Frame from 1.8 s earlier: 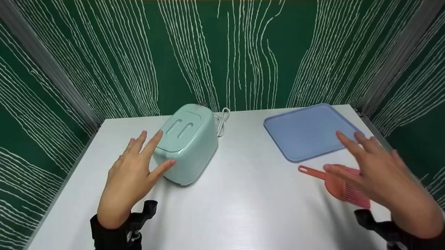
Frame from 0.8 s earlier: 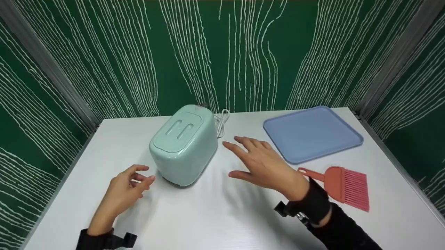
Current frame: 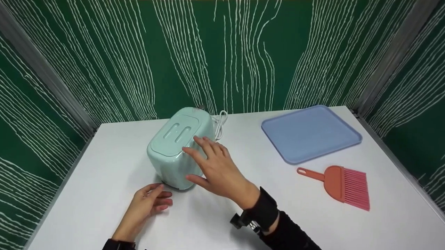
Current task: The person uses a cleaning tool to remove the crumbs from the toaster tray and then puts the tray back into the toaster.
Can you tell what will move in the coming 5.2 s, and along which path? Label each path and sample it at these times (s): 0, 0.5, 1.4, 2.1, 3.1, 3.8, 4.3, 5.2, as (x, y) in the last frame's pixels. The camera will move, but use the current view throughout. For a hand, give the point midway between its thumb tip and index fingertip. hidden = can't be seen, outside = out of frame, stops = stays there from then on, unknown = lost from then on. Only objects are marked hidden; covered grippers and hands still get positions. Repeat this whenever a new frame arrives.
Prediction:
right hand: (194, 162) (186, 159) (186, 156) unknown

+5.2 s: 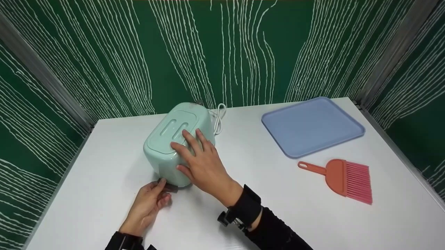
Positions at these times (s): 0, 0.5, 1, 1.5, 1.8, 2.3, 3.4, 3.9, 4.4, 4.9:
left hand: (176, 180) (175, 183) (174, 184) (174, 183) (174, 185) (172, 186) (172, 189) stops

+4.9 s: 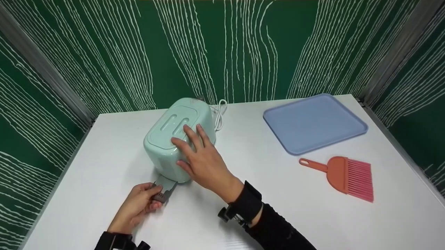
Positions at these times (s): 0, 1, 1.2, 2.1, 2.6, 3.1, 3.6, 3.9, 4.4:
metal crumb tray with dark handle: (165, 187) (162, 190) (162, 191) (159, 195) (158, 197) (156, 200) (155, 201) (154, 204) (153, 207)
left hand: (171, 186) (167, 193) (166, 194) (163, 200) (161, 205) (160, 208) (156, 212) (154, 216) (153, 221)

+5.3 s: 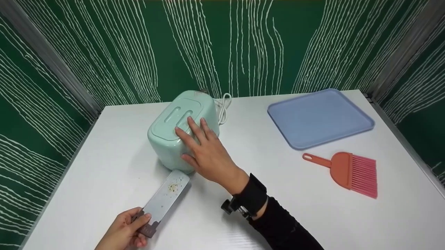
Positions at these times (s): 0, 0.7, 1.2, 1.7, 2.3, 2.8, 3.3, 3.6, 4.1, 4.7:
metal crumb tray with dark handle: (163, 201) (174, 199) (187, 193) (200, 181) (215, 168) (227, 155) (242, 143) (250, 138) (261, 135) (263, 136)
left hand: (160, 214) (172, 212) (181, 207) (193, 197) (211, 181) (222, 168) (236, 154) (244, 148) (256, 145) (259, 145)

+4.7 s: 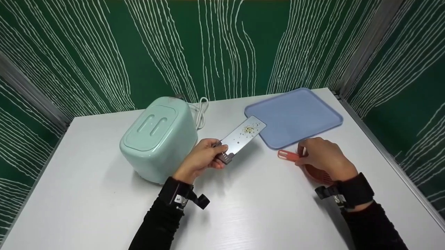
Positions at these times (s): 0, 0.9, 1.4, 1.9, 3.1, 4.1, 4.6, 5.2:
metal crumb tray with dark handle: (240, 138) (238, 139) (238, 139) (238, 140) (239, 140) (254, 136) (267, 134) (272, 132)
orange hand brush with pink bristles: (318, 169) (310, 164) (309, 158) (314, 159) (328, 155) (336, 133) (343, 123) (321, 112)
left hand: (237, 148) (235, 148) (235, 148) (234, 148) (235, 150) (249, 144) (262, 140) (273, 135)
right hand: (306, 160) (306, 144) (316, 137) (326, 141) (343, 147) (348, 130) (352, 119) (329, 110)

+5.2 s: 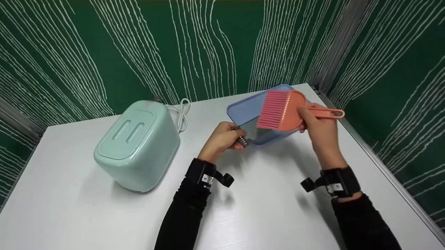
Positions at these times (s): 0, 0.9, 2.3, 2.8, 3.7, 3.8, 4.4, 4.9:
orange hand brush with pink bristles: (289, 110) (272, 119) (279, 116) (283, 114) (287, 112) (287, 111) (289, 110) (291, 105)
right hand: (307, 105) (287, 115) (293, 115) (296, 113) (300, 111) (300, 111) (302, 110) (305, 106)

